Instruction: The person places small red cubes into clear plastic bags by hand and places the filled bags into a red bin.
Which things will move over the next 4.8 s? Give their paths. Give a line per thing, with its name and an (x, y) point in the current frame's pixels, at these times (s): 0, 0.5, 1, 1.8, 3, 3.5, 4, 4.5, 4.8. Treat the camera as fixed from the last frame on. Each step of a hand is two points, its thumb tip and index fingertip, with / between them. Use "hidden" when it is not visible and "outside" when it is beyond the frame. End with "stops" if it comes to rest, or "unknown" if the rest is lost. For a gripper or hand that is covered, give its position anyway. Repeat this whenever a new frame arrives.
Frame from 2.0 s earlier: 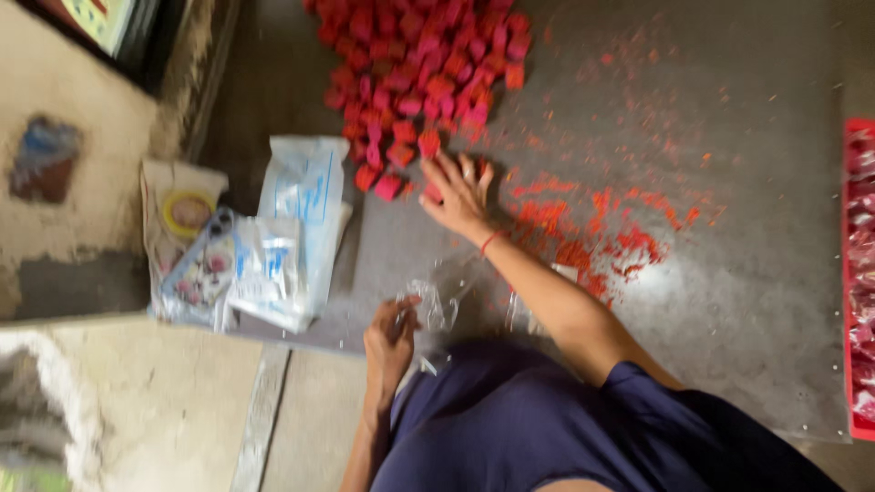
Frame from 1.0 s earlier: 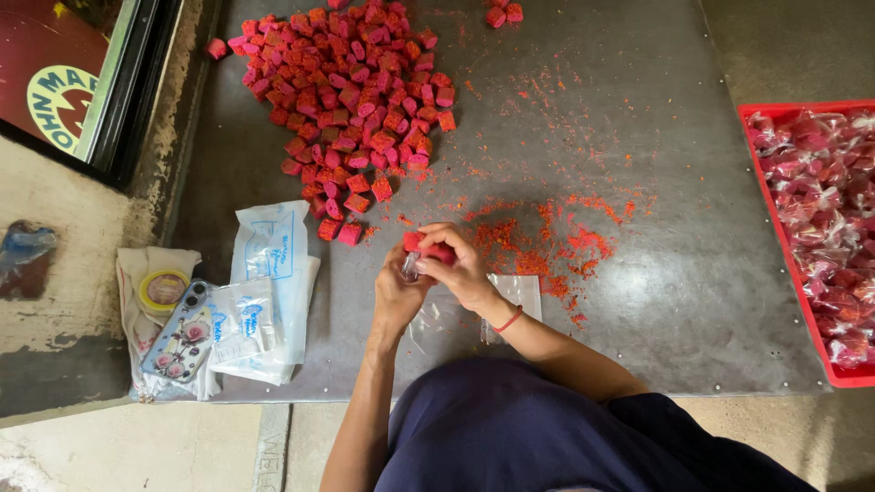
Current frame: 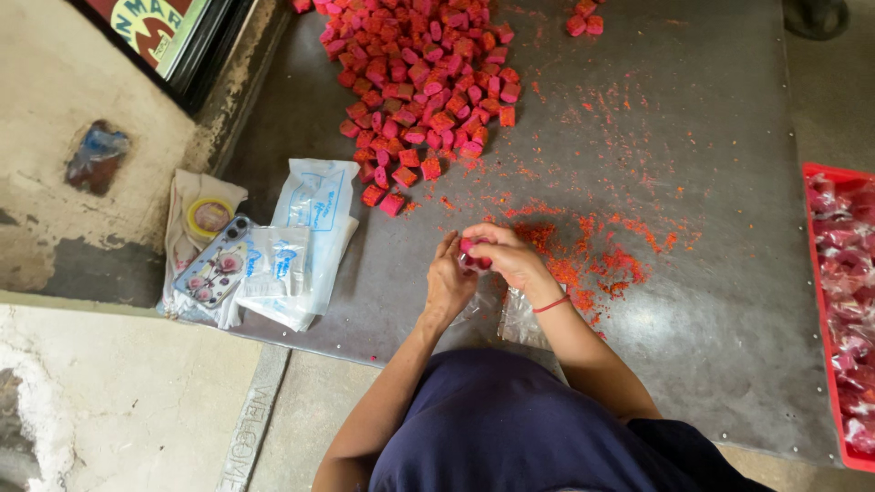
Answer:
clear plastic bag: (466, 262) (465, 245) (474, 222) (475, 211) (497, 268) (503, 274) (723, 254) hidden hidden
handful of red cubes: (473, 254) (478, 251) (480, 246) (480, 219) (503, 279) (504, 280) (717, 263) hidden hidden
left hand: (469, 268)/(460, 234) (470, 259)/(473, 222) (457, 232)/(457, 188) (450, 200)/(452, 191) (491, 254)/(489, 247) (499, 263)/(498, 264) (476, 266)/(476, 261) (473, 283)/(465, 253) (490, 271)/(485, 248)
right hand: (471, 247)/(463, 238) (485, 240)/(476, 229) (496, 223)/(496, 223) (508, 201)/(505, 209) (501, 263)/(495, 257) (517, 271)/(518, 262) (761, 257)/(766, 256) (836, 276)/(844, 265) (546, 278)/(543, 263)

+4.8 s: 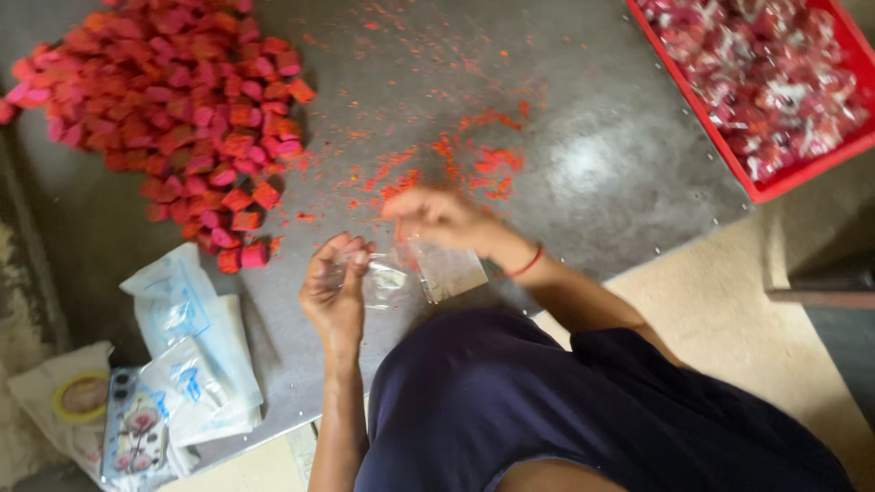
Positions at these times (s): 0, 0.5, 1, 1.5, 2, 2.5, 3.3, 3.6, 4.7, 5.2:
clear plastic bag: (379, 277) (376, 268) (323, 266) (398, 288) (388, 311) (314, 319) (291, 242) (257, 285) (347, 296) (362, 281)
handful of red cubes: hidden hidden hidden hidden hidden (219, 224) (346, 183) (378, 228) (376, 291) (360, 279)
left hand: (360, 256)/(341, 237) (344, 269)/(338, 264) (371, 278)/(376, 277) (365, 271)/(370, 271) (348, 297)/(353, 300) (296, 346)/(296, 334) (295, 270)/(274, 261) (265, 316)/(243, 301) (372, 308)/(337, 277) (372, 287)/(332, 261)
right hand: (413, 226)/(403, 211) (385, 228)/(386, 234) (369, 292)/(359, 266) (376, 254)/(385, 255) (356, 279)/(359, 277) (237, 257)/(203, 229) (352, 157)/(334, 169) (377, 247)/(362, 231) (381, 288)/(358, 274) (386, 280)/(362, 279)

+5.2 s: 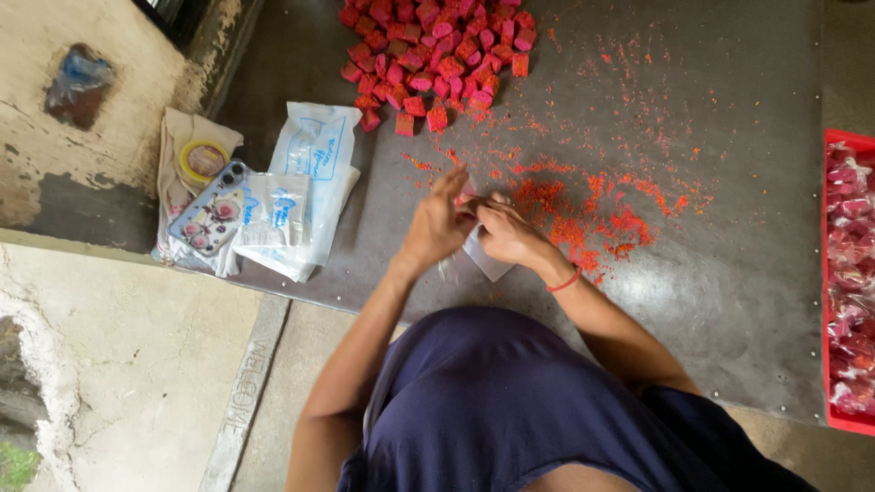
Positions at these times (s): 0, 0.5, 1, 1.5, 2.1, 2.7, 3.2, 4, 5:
clear plastic bag: (466, 205) (487, 131) (459, 143) (452, 165) (447, 165) (494, 124) (438, 242) (477, 251) (584, 238)
handful of red cubes: (466, 202) (480, 145) (451, 154) (448, 174) (445, 174) (491, 117) (441, 242) (475, 259) (579, 242)
left hand: (471, 215)/(463, 169) (471, 126)/(465, 98) (450, 120)/(457, 110) (436, 152)/(435, 142) (432, 161)/(425, 151) (454, 172)/(457, 164) (440, 209)/(437, 206) (468, 235)/(470, 225) (471, 206)/(472, 200)
right hand: (480, 220)/(464, 204) (536, 117)/(537, 129) (465, 164)/(466, 140) (476, 153)/(477, 154) (467, 152)/(462, 159) (522, 160)/(519, 163) (467, 235)/(466, 233) (481, 222)/(473, 223) (620, 232)/(614, 230)

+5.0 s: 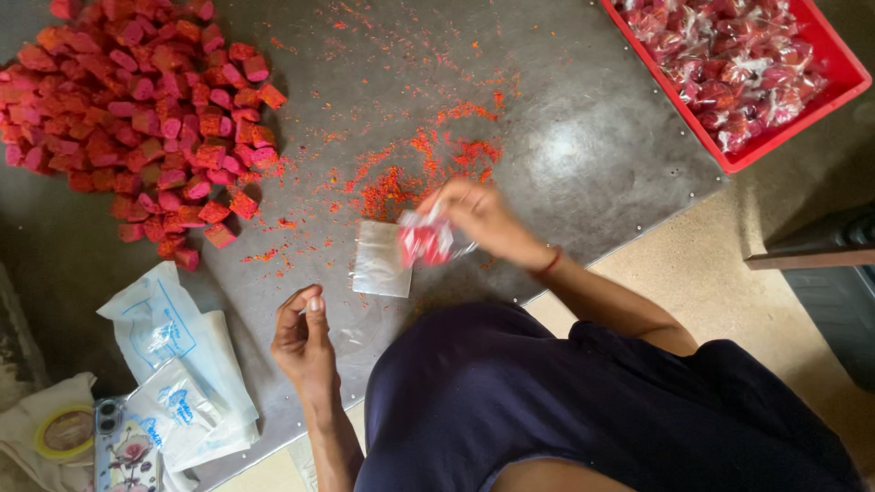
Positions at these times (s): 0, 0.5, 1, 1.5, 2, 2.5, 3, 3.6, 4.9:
clear plastic bag: hidden hidden (334, 285) (313, 248) (306, 224) (309, 226) (334, 229) (385, 288) (351, 296)
left hand: (321, 299)/(318, 292) (332, 310)/(313, 286) (331, 292)/(287, 264) (311, 284)/(279, 262) (265, 304)/(258, 278) (316, 280)/(316, 264) (338, 276)/(345, 277) (338, 316)/(291, 283) (341, 309)/(338, 303)
right hand: (449, 205)/(441, 210) (461, 149)/(445, 137) (348, 284)/(348, 287) (336, 254)/(339, 247) (345, 203)/(354, 204) (344, 207)/(353, 210) (352, 202)/(357, 202) (358, 256)/(343, 253) (358, 279)/(344, 274)

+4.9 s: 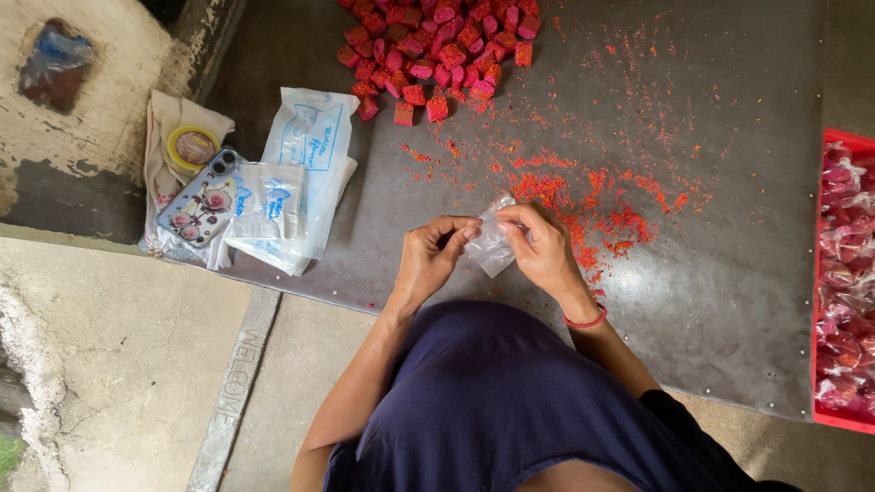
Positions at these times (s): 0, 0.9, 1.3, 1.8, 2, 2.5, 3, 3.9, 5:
clear plastic bag: (489, 232) (512, 236) (541, 192) (521, 190) (536, 173) (485, 260) (487, 244) (493, 246) (492, 252)
left hand: (477, 233)/(475, 228) (495, 255)/(490, 225) (470, 232)/(479, 224) (464, 227)/(472, 224) (470, 229)/(472, 231) (479, 238)/(482, 227) (472, 238)/(473, 239) stops
right hand: (505, 226)/(501, 214) (510, 221)/(502, 211) (546, 198)/(546, 186) (547, 200)/(547, 189) (552, 197)/(572, 178) (486, 244)/(488, 241) (492, 233)/(501, 234) (506, 223)/(510, 221) (510, 226)/(514, 225)

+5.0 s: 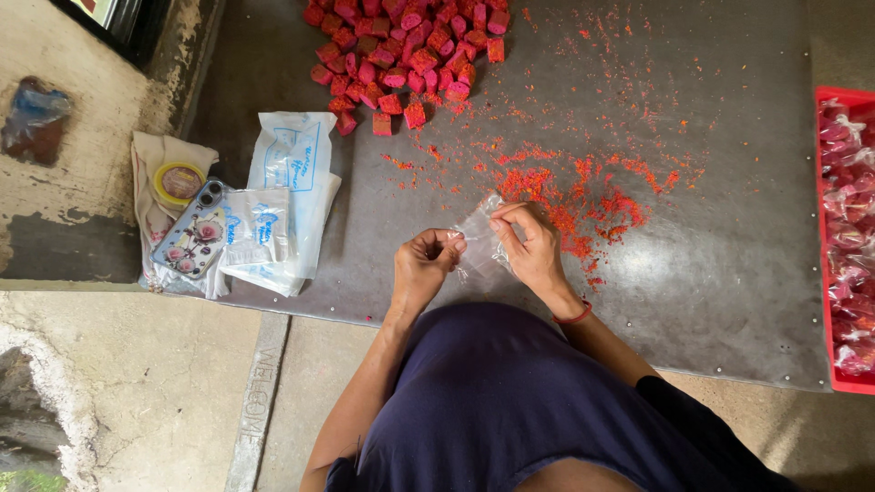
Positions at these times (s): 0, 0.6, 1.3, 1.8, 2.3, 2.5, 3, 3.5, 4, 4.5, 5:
clear plastic bag: (480, 249) (490, 247) (496, 219) (452, 234) (429, 238) (402, 245) (408, 236) (416, 230) (448, 244) (441, 192) (468, 137)
handful of red cubes: hidden hidden hidden hidden hidden hidden (470, 96) (460, 217) (454, 229) (441, 202) (459, 144)
left hand: (461, 243)/(461, 240) (462, 254)/(463, 214) (449, 234)/(450, 234) (449, 238)/(446, 214) (400, 250)/(418, 235) (387, 260)/(400, 239) (395, 245)/(404, 231) (435, 230)/(431, 192) (441, 249)/(438, 210) (444, 199)/(438, 159) (450, 139)/(445, 132)
right hand: (495, 221)/(498, 220) (517, 210)/(507, 215) (544, 182)/(539, 179) (468, 236)/(467, 232) (471, 194)/(473, 184) (466, 130)/(470, 80) (469, 106)/(468, 83) (466, 205)/(458, 199) (468, 219)/(450, 212) (478, 215)/(482, 209) (509, 124)/(509, 132)

